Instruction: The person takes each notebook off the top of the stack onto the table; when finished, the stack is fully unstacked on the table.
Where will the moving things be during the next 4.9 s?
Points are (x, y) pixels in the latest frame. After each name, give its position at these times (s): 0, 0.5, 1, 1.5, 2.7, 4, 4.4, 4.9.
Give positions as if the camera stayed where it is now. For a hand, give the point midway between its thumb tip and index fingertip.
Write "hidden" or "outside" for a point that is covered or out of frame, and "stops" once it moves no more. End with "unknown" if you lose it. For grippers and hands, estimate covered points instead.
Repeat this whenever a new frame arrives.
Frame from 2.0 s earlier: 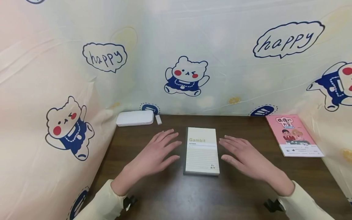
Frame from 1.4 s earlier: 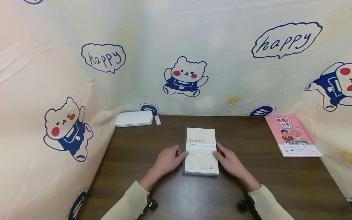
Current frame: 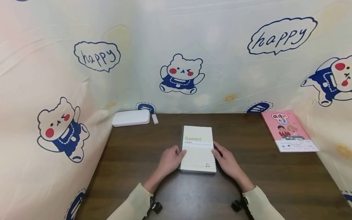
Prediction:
beige Gambit notebook: (198, 149) (189, 147) (152, 147) (134, 148) stops
green Gambit notebook: hidden (201, 147) (201, 147) (201, 147) (198, 148) (164, 147) stops
beige Gambit notebook: hidden hidden hidden hidden hidden (199, 148) (199, 148) (206, 147)
left hand: (177, 154) (169, 151) (129, 150) (110, 153) (177, 152) (146, 148) (169, 152) (177, 153)

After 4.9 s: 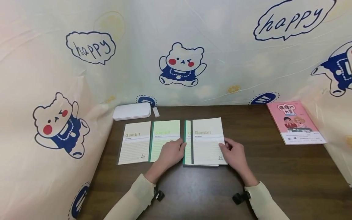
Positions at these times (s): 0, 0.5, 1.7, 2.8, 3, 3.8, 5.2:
beige Gambit notebook: (208, 141) (234, 144) stops
green Gambit notebook: (189, 144) (189, 144) (197, 142) (262, 145) (271, 145) (265, 146) (265, 146)
green Gambit notebook: hidden hidden hidden (200, 143) (200, 143) (200, 143) (181, 155)
left hand: (179, 147) (179, 147) (179, 148) (180, 147) (180, 148) (180, 148) (160, 160)
right hand: (216, 142) (241, 143) (209, 148) (276, 147) (284, 148) (273, 147) (211, 151)

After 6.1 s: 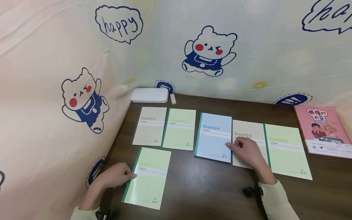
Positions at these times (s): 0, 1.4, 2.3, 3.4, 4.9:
green Gambit notebook: (147, 177) (142, 170) stops
blue Gambit notebook: (214, 137) (214, 137) (211, 138) (181, 166) (176, 177)
left hand: (128, 180) (182, 136) (191, 141) (163, 165) (185, 159)
right hand: (226, 147) (226, 147) (226, 140) stops

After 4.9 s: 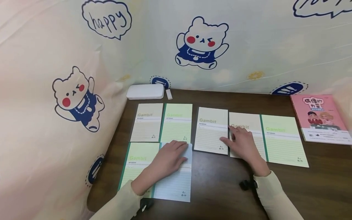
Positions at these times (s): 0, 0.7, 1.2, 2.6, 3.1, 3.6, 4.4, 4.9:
beige Gambit notebook: (211, 130) (211, 130) (218, 137) (211, 183) stops
beige Gambit notebook: hidden hidden (202, 125) (202, 125) (202, 125) (211, 127) (243, 162) (254, 190)
left hand: (181, 154) (192, 141) stops
right hand: (221, 133) (220, 134) (228, 137) (231, 158) (219, 140) (224, 137) (254, 169) (266, 198)

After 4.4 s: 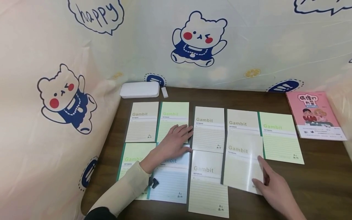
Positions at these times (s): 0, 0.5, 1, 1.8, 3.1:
beige Gambit notebook: (243, 163) (252, 189) (249, 187) stops
right hand: (252, 168) (263, 196) (261, 181) (220, 145) (222, 136)

